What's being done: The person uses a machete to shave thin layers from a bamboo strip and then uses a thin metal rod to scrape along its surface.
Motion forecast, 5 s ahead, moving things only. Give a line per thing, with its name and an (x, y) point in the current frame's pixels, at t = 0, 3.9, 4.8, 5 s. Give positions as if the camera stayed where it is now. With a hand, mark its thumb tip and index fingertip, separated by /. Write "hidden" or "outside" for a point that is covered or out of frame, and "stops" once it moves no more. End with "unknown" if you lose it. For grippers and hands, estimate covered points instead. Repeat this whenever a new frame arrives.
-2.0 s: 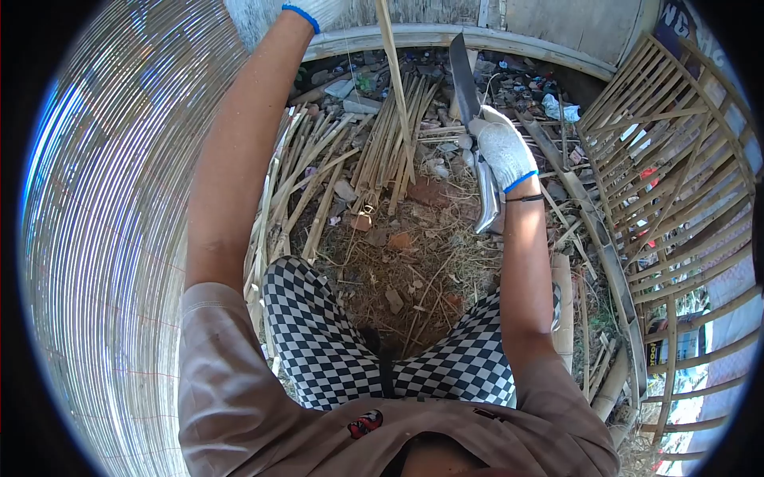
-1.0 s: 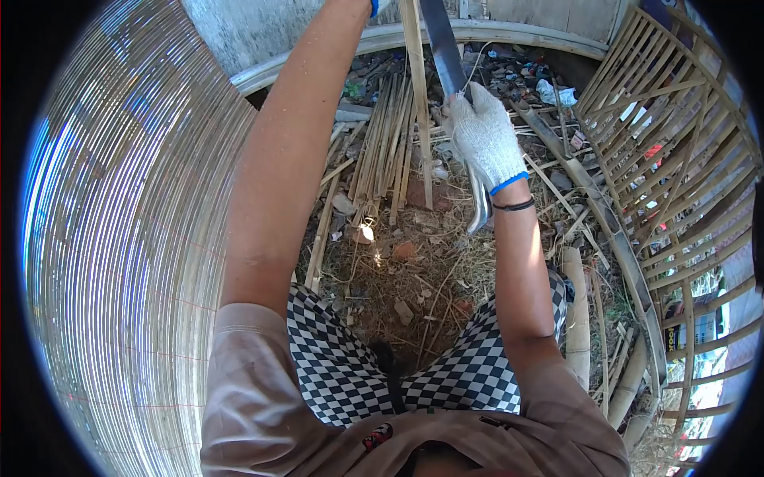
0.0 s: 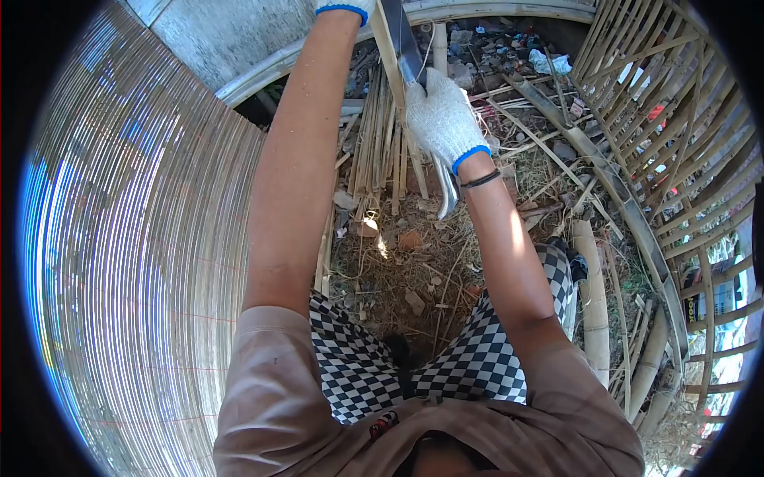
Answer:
machete with metal handle: (414, 81) (395, 109) (367, 77) (359, 74)
long bamboo strip: (381, 30) (333, 7) (311, 9) (308, 18)
right hand: (413, 85)/(421, 91) (392, 111)/(399, 117) (365, 90)/(372, 87) (354, 98)/(364, 90)

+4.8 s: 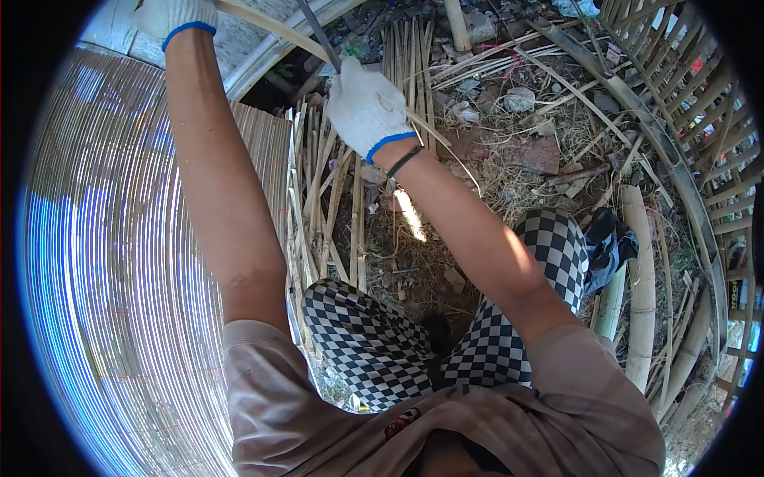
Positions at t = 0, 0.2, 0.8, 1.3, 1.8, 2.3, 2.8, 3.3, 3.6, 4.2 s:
machete with metal handle: (340, 72) (331, 70) (325, 100) (371, 147) (316, 208) (313, 215) (327, 206) (399, 174) (417, 169) (447, 179)
long bamboo strip: (257, 19) (253, 33) (230, 68) (214, 160) (232, 246) (233, 246) (234, 245) (236, 245) (237, 241) (244, 237)
left hand: outside outside (127, 38)/(131, 55) (110, 164)/(124, 182) (150, 283)/(168, 289) (153, 281)/(170, 289) (150, 288)/(173, 296) (151, 283)/(174, 294) (150, 285)/(173, 293) (147, 285)/(168, 293)
right hand: (342, 87)/(350, 80) (332, 98)/(343, 86) (336, 120)/(344, 115) (369, 161)/(376, 155) (330, 228)/(334, 221) (328, 239)/(327, 232) (339, 223)/(344, 217) (392, 193)/(399, 189) (408, 188)/(413, 184) (444, 194)/(450, 192)

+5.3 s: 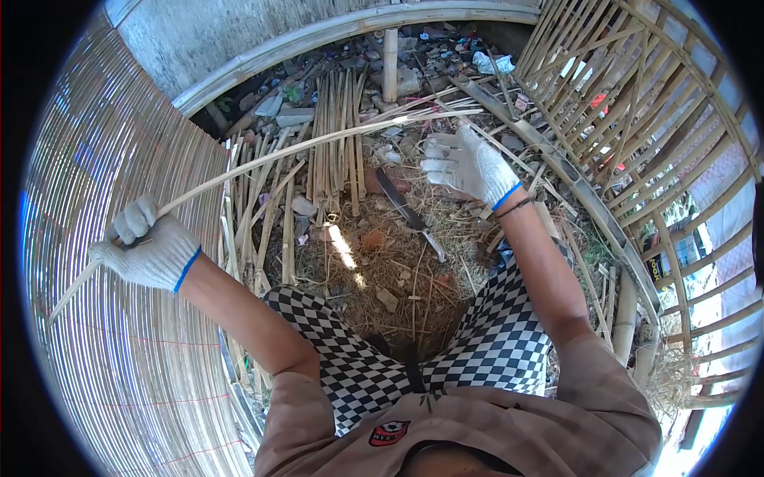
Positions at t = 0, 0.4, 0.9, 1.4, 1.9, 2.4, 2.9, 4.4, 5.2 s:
long bamboo strip: (245, 168) (369, 129) (479, 126) (456, 132) (440, 132) (404, 121) (420, 103) (434, 116) (424, 126)
left hand: (88, 249)/(123, 251) (212, 148)/(236, 142) (280, 140)/(261, 143) (396, 180)/(385, 193) (396, 171)/(383, 169) (386, 168)/(373, 168) (372, 162)/(358, 167) (354, 176)/(341, 178) (366, 175)/(351, 179)
right hand: (463, 121)/(433, 140) (482, 116)/(462, 123) (516, 108)/(504, 113) (480, 112)/(472, 127) (487, 111)/(480, 125) (484, 114)/(478, 131) (480, 109)/(476, 111) (533, 97)/(522, 108) (452, 133)/(451, 144)

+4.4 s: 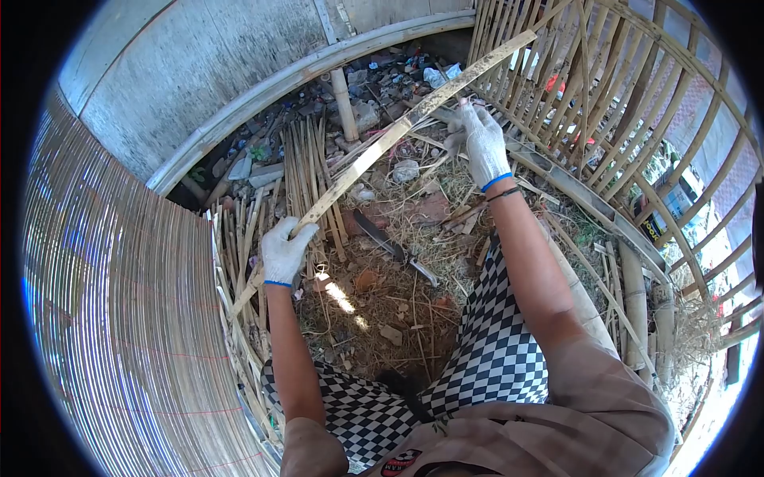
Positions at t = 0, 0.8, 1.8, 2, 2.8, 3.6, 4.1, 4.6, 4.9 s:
long bamboo strip: (376, 150) (368, 163) (384, 171) (384, 170) (373, 162) (216, 186) (181, 228) (163, 274) (162, 280)
left hand: (313, 228)/(302, 232) (324, 224)/(312, 231) (315, 224)/(310, 207) (317, 229)/(311, 207) (325, 229)/(317, 216) (237, 206)/(232, 193) (206, 211)/(201, 200) (134, 270)/(149, 245) (127, 307)/(145, 267)
right hand: (463, 102)/(457, 116) (388, 165)/(390, 175) (465, 109)/(460, 134) (463, 109)/(455, 129) (444, 115)/(438, 132) (398, 246)/(389, 220) (392, 253)/(388, 233) (395, 269)/(406, 258) (408, 270)/(414, 259)

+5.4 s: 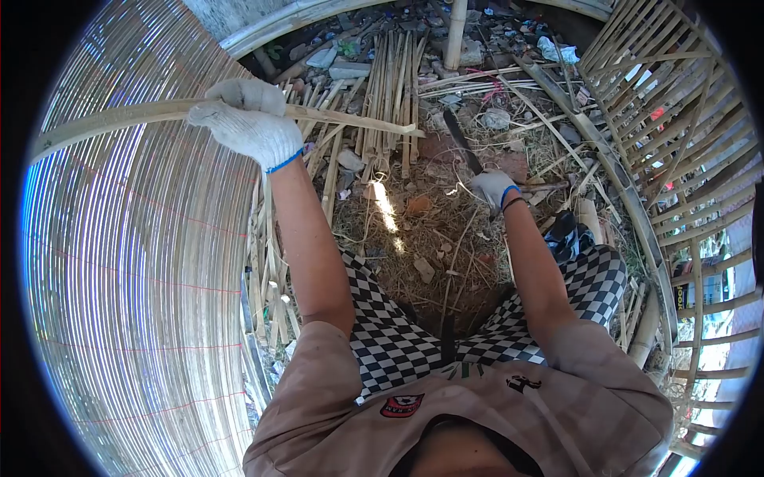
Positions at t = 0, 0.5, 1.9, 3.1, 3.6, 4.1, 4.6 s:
machete with metal handle: (475, 166) (467, 110) (400, 153) (368, 137) (394, 141) (414, 144) (386, 144)
long bamboo strip: (221, 110) (206, 104) (240, 108) (240, 101) (249, 102) (262, 87) (253, 105)
left hand: (183, 120)/(238, 111) (171, 111)/(229, 99) (176, 120)/(246, 124) (165, 89)/(224, 101) (168, 86)/(226, 105) (174, 107)/(235, 83) (168, 126)/(234, 122)
right hand: (473, 181)/(476, 185) (462, 128)/(464, 117) (405, 166)/(410, 158) (389, 159)/(395, 149) (411, 163)/(414, 155) (411, 162)/(421, 161) (390, 164)/(398, 158)

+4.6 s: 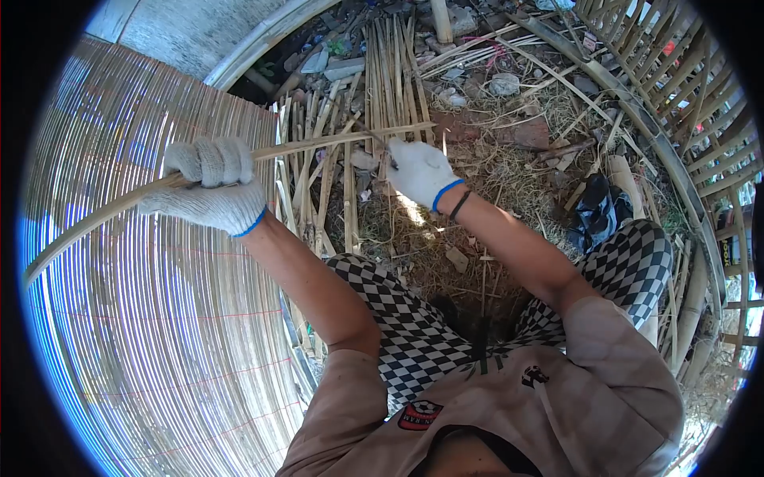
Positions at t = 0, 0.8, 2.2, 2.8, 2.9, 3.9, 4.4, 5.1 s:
machete with metal handle: (384, 143) (347, 156) (361, 148) (360, 166) (427, 150) (416, 151) (434, 157) (453, 150)
long bamboo strip: (209, 168) (203, 178) (214, 174) (218, 173) (218, 176) (228, 168) (236, 168) (236, 172)
left hand: (139, 220)/(197, 191) (151, 217)/(200, 193) (136, 232)/(183, 203) (134, 227)/(181, 201) (135, 233)/(184, 207) (122, 227)/(175, 200) (118, 220)/(171, 200) (122, 236)/(174, 213)
right hand: (390, 166)/(397, 157) (375, 178)/(378, 168) (390, 177)/(391, 167) (395, 181)/(389, 171) (443, 172)/(444, 164) (430, 173)/(432, 160) (435, 172)/(441, 163) (456, 167)/(460, 159)

